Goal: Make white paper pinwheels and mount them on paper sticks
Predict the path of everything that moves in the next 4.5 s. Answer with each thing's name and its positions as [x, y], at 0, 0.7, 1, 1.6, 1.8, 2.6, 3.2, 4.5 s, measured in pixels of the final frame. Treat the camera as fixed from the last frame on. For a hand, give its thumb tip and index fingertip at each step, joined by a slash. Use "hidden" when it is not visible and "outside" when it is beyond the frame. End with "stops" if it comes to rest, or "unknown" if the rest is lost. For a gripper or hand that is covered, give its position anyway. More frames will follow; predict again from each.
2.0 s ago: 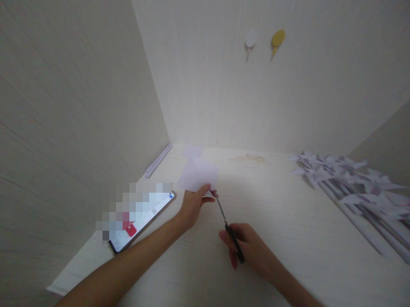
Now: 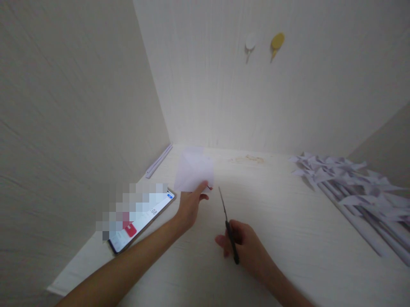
black-handled scissors: [227, 224] [256, 212] [256, 212] [266, 207] [267, 206] [266, 204] [263, 202] [253, 211]
white paper square with diagonal cuts: [195, 173] [230, 201] [227, 196] [226, 198] [224, 200] [232, 200] [224, 201] [217, 193]
left hand: [208, 182]/[207, 182] [233, 211]/[229, 220] [230, 206]/[227, 210] [207, 186]/[221, 192] [209, 184]/[223, 191] [239, 222]/[239, 219] [231, 211]/[230, 196] [225, 203]/[219, 193]
right hand: [217, 235]/[226, 241] [231, 215]/[239, 219] [232, 215]/[241, 219] [243, 209]/[249, 212] [242, 212]/[249, 213] [241, 204]/[250, 208] [239, 207]/[247, 208] [229, 218]/[239, 217]

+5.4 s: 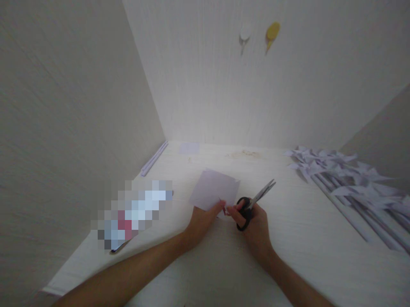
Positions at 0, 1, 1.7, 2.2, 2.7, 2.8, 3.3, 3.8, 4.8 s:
black-handled scissors: [252, 203] [234, 214] [261, 209] [262, 205] [265, 201] [265, 201] [265, 198] [255, 201] [234, 214]
white paper square with diagonal cuts: [215, 189] [208, 161] [226, 181] [224, 182] [224, 182] [224, 182] [224, 183] [212, 169] [210, 164]
left hand: [224, 201]/[223, 198] [220, 169]/[220, 170] [233, 196]/[233, 201] [233, 194]/[234, 201] [234, 195]/[236, 204] [234, 195]/[236, 203] [234, 195]/[236, 203] [226, 177]/[226, 181] [223, 171]/[222, 176]
right hand: [229, 206]/[237, 210] [224, 220]/[237, 234] [236, 204]/[247, 209] [238, 202]/[248, 205] [239, 200]/[249, 202] [239, 200]/[249, 202] [238, 199]/[247, 200] [240, 200]/[242, 218] [223, 215]/[235, 234]

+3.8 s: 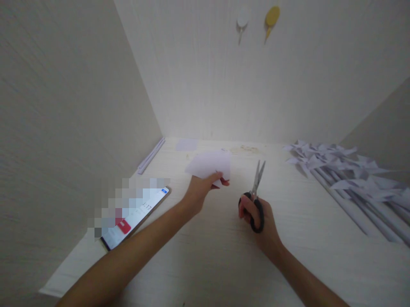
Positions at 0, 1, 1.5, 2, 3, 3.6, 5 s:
black-handled scissors: [254, 197] [233, 210] [233, 210] [263, 193] [271, 189] [275, 190] [260, 197]
white paper square with diagonal cuts: [210, 165] [207, 161] [205, 160] [229, 173] [231, 185] [225, 171] [228, 179]
left hand: [224, 173]/[225, 177] [221, 167]/[221, 173] [220, 166]/[220, 170] [236, 190]/[234, 181] [225, 188]/[226, 186] [229, 187]/[228, 173] [235, 193]/[234, 187]
right hand: [239, 197]/[242, 214] [222, 212]/[234, 230] [221, 213]/[233, 232] [242, 193]/[243, 199] [247, 189]/[252, 193] [249, 188]/[251, 193] [234, 200]/[243, 202]

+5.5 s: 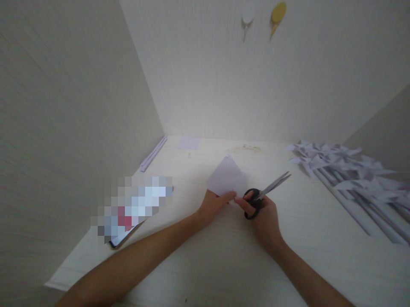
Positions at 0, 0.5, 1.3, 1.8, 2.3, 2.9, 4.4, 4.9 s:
black-handled scissors: [262, 194] [233, 204] [230, 209] [230, 209] [229, 209] [230, 210] [229, 147] [227, 148]
white paper square with diagonal cuts: [227, 178] [203, 166] [203, 166] [203, 166] [203, 166] [202, 167] [211, 169] [210, 168]
left hand: [235, 191]/[235, 190] [215, 173]/[217, 174] [215, 173]/[216, 175] [215, 173]/[216, 176] [215, 173]/[216, 176] [214, 172]/[215, 174] [220, 178]/[223, 181] [221, 178]/[223, 181]
right hand: [236, 198]/[245, 200] [230, 206]/[228, 222] [225, 212]/[229, 229] [225, 213]/[231, 230] [225, 212]/[231, 230] [226, 211]/[229, 228] [235, 150]/[237, 149] [235, 151]/[234, 150]

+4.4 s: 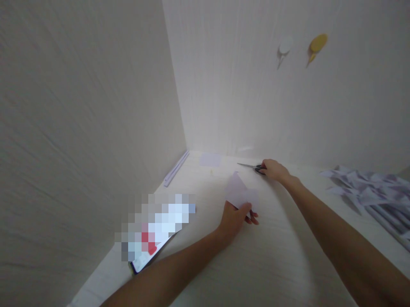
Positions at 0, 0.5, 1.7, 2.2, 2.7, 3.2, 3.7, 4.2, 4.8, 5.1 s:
black-handled scissors: [254, 167] [252, 168] [264, 173] stops
white paper square with diagonal cuts: [240, 193] [239, 191] [261, 204] [261, 203] [260, 201] [262, 201] [263, 201] [271, 208] [266, 207] [265, 206]
left hand: [251, 204]/[254, 208] [251, 204]/[254, 208] [267, 221]/[267, 228] [269, 220]/[267, 226] [269, 218]/[264, 219] [269, 220]/[264, 221] [271, 221]/[261, 221] [262, 208]/[254, 213] [269, 222]/[263, 212] [270, 223]/[263, 210]
right hand: [260, 170]/[262, 169] [261, 172]/[259, 170] [274, 221]/[271, 232] [271, 226]/[272, 234] [268, 235]/[270, 236] [267, 233]/[269, 237] [268, 230]/[268, 231] [264, 232]/[268, 238] [290, 216]/[292, 224] [276, 221]/[276, 232]

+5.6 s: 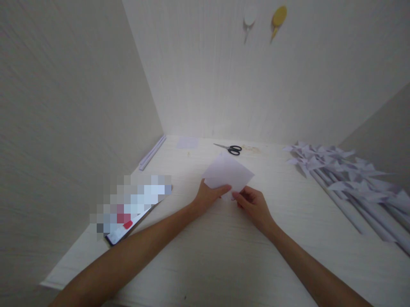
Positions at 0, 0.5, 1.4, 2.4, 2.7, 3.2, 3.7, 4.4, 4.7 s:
white paper square with diagonal cuts: [227, 174] [225, 173] [229, 175] [232, 177] [236, 170] [231, 173] stops
left hand: [231, 186]/[228, 181] [229, 184]/[226, 180] [231, 187]/[229, 183] [224, 178]/[221, 182] [227, 180]/[225, 185] [236, 192]/[231, 189] [234, 189]/[228, 189] stops
right hand: [233, 192]/[234, 199] [230, 198]/[230, 201] [230, 198]/[232, 204] [234, 193]/[233, 197] [245, 184]/[246, 190] [239, 187]/[244, 196] [232, 195]/[231, 199] stops

